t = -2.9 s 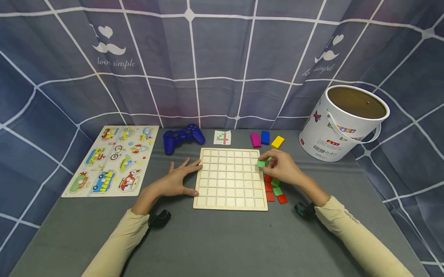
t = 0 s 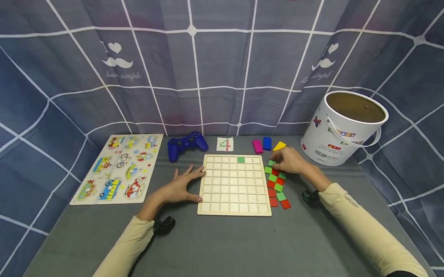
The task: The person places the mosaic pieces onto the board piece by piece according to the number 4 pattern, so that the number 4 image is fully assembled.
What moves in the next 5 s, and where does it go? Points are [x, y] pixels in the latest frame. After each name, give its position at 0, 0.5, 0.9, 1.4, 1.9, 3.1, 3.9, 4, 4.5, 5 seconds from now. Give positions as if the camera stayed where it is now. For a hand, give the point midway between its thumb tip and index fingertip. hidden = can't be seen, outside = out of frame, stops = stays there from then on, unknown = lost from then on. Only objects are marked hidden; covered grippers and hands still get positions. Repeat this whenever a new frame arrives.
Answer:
green square mosaic tile: [272, 163] [265, 160] [247, 162] [233, 166] stops
lime green square mosaic tile: [268, 169] [268, 169] hidden hidden hidden [268, 166] [253, 167] [250, 168] [233, 170] [225, 173]
right hand: [271, 164] [264, 162] [246, 164] [233, 167] [238, 161] [268, 168] [253, 169] [249, 170] [232, 172] [225, 176]

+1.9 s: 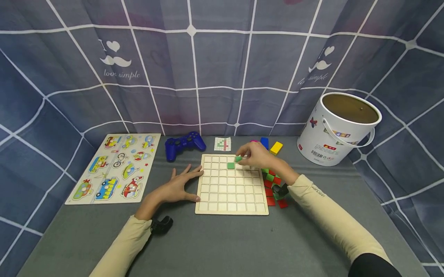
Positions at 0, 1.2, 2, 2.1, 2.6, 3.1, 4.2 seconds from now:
lime green square mosaic tile: hidden [265, 166] [250, 166] [247, 168] [231, 170] [223, 173] [223, 173]
right hand: [236, 161] [265, 168] [250, 169] [247, 170] [230, 172] [222, 175] [241, 167]

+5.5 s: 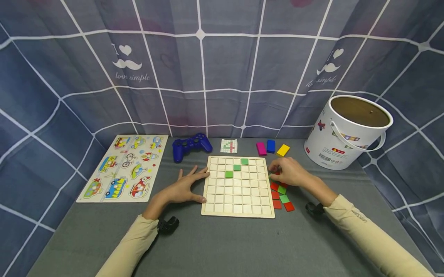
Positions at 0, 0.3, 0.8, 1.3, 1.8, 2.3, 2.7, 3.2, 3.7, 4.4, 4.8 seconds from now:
lime green square mosaic tile: [271, 176] [273, 177] [273, 176] [273, 175] [262, 174] [243, 177] [230, 179] [221, 181] stops
right hand: [269, 176] [272, 178] [270, 178] [273, 178] [262, 176] [242, 180] [229, 182] [220, 184] [221, 180] [256, 178] [276, 178]

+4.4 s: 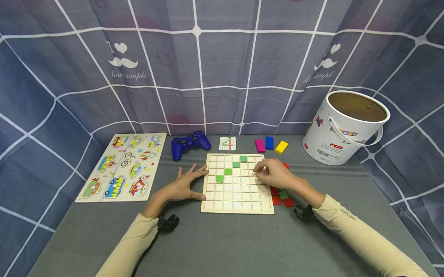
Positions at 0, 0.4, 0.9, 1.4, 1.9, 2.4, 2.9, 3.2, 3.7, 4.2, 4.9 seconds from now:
green square mosaic tile: hidden hidden [287, 176] [288, 175] [289, 173] [264, 179] [241, 183] [232, 185] [222, 186] stops
right hand: [254, 176] [274, 175] [290, 176] [290, 178] [289, 177] [264, 181] [242, 185] [232, 187] [221, 188] [218, 190] [239, 193]

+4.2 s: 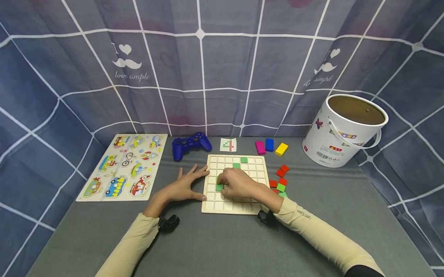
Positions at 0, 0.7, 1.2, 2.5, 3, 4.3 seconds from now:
lime green square mosaic tile: [281, 187] [281, 187] [281, 187] [288, 187] [284, 186] [239, 187]
right hand: [219, 190] [240, 193] [273, 190] [290, 190] [284, 190] [239, 189]

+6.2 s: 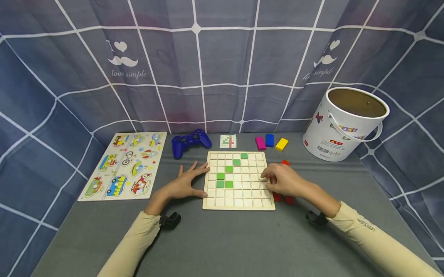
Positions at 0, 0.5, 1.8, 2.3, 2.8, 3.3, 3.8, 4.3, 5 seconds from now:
green square mosaic tile: [284, 192] [284, 192] [275, 184] [256, 186] [240, 184] stops
right hand: [263, 183] [284, 190] [273, 187] [255, 188] [238, 187] [237, 186] [266, 170] [288, 164] [282, 162]

